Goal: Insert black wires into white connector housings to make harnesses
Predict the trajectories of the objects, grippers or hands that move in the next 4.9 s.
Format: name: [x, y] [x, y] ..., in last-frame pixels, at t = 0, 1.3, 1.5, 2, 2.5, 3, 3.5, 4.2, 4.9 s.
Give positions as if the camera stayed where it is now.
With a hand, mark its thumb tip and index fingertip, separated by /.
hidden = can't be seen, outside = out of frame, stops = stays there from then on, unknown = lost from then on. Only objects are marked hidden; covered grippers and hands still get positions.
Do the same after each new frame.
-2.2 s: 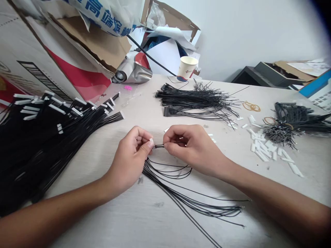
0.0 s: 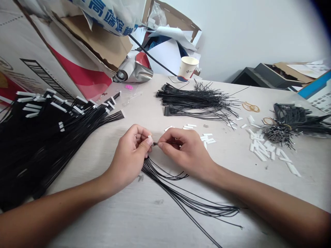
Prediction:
bunch of black wires: [168, 184] [151, 164] [151, 166] [153, 167] [168, 179] [168, 180] [167, 180] [165, 183] [164, 179]
left hand: [154, 138]/[152, 138] [148, 134]/[146, 135] [150, 137]/[149, 138] [152, 138]/[151, 139] [151, 137]/[150, 139] [151, 137]/[150, 139] [152, 136]/[152, 137] stops
right hand: [164, 143]/[162, 148] [161, 168]/[161, 174] [163, 166]/[162, 172] [165, 166]/[158, 166] [264, 173]/[246, 163] [175, 144]/[178, 144] [179, 141]/[175, 144] [179, 140]/[175, 143] [177, 141]/[172, 142]

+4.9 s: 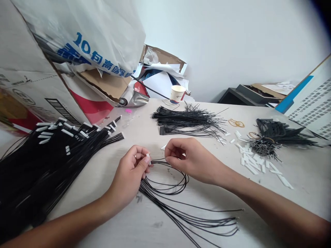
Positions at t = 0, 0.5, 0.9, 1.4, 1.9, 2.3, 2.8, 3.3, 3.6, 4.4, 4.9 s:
bunch of black wires: [162, 198] [163, 200] [163, 203] [162, 205] [161, 206] stops
right hand: [172, 160]/[168, 161] [170, 162]/[167, 166] [173, 163]/[169, 167] [173, 164]/[170, 169] [171, 164]/[168, 168] [172, 165]/[171, 168] [173, 164]/[171, 169] [172, 165]/[170, 170] [168, 165]/[167, 167] [167, 163]/[167, 164] [168, 163]/[169, 165]

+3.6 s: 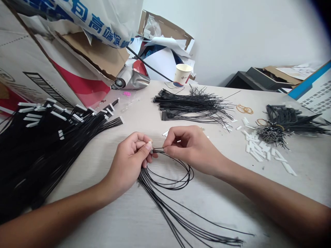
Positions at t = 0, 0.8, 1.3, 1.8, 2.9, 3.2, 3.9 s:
right hand: [169, 151]/[169, 153] [168, 149]/[169, 150] [170, 149]/[171, 151] [171, 150]/[172, 152] [163, 154]/[164, 158] [163, 153]/[162, 157] [159, 153]/[158, 156]

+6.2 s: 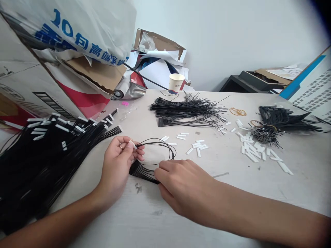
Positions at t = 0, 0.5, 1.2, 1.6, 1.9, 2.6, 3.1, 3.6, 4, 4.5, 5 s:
white connector housing: [133, 145] [134, 146] [141, 152] [141, 150] [141, 150] [145, 151] [147, 152] [148, 153] stops
bunch of black wires: [150, 176] [152, 174] [152, 175] [158, 177] [155, 178] [162, 182] [162, 182] stops
left hand: [136, 142]/[132, 142] [136, 143]/[133, 144] [143, 148]/[141, 150] [145, 146]/[141, 149] [144, 146]/[141, 148] [147, 151]/[147, 148] [150, 153]/[149, 148] [151, 153]/[150, 150] [151, 153]/[151, 151] [151, 154]/[151, 151] [152, 156]/[152, 154]
right hand: [164, 182]/[165, 188] [167, 172]/[168, 178] [170, 173]/[163, 179] [214, 185]/[211, 212] [213, 128]/[208, 125] [163, 148]/[160, 152] [165, 149]/[162, 154] [165, 154]/[162, 157] stops

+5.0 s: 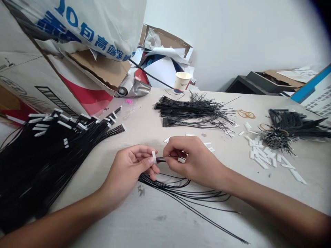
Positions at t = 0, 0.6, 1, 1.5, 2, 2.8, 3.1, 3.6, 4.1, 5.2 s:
white connector housing: [154, 156] [148, 150] [145, 148] [145, 149] [147, 150] [151, 154] stops
bunch of black wires: [168, 189] [164, 186] [152, 179] [163, 183] [164, 186] [165, 188] stops
left hand: [157, 158]/[157, 155] [153, 150]/[151, 148] [149, 150]/[146, 148] [149, 150]/[146, 149] [151, 150]/[148, 149] [154, 155]/[153, 154] stops
right hand: [172, 157]/[169, 162] [170, 163]/[168, 170] [164, 179]/[166, 186] [217, 194]/[221, 230] [176, 140]/[172, 139] [174, 154]/[171, 162] stops

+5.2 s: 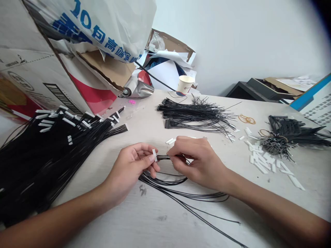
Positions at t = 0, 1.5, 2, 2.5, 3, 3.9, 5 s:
white connector housing: [155, 155] [153, 151] [150, 149] [150, 149] [152, 151] [154, 154] [155, 156]
bunch of black wires: [167, 189] [167, 189] [152, 179] [153, 176] [169, 183] [168, 184] [167, 187]
left hand: [157, 156]/[158, 153] [156, 152]/[154, 152] [152, 151]/[151, 150] [155, 151]/[153, 149] [155, 151]/[154, 151] [157, 154]/[157, 152] [158, 156]/[158, 155]
right hand: [178, 156]/[175, 164] [177, 152]/[173, 157] [161, 181]/[163, 189] [165, 181]/[159, 181] [232, 167]/[228, 168] [172, 152]/[170, 156] [171, 157]/[170, 159]

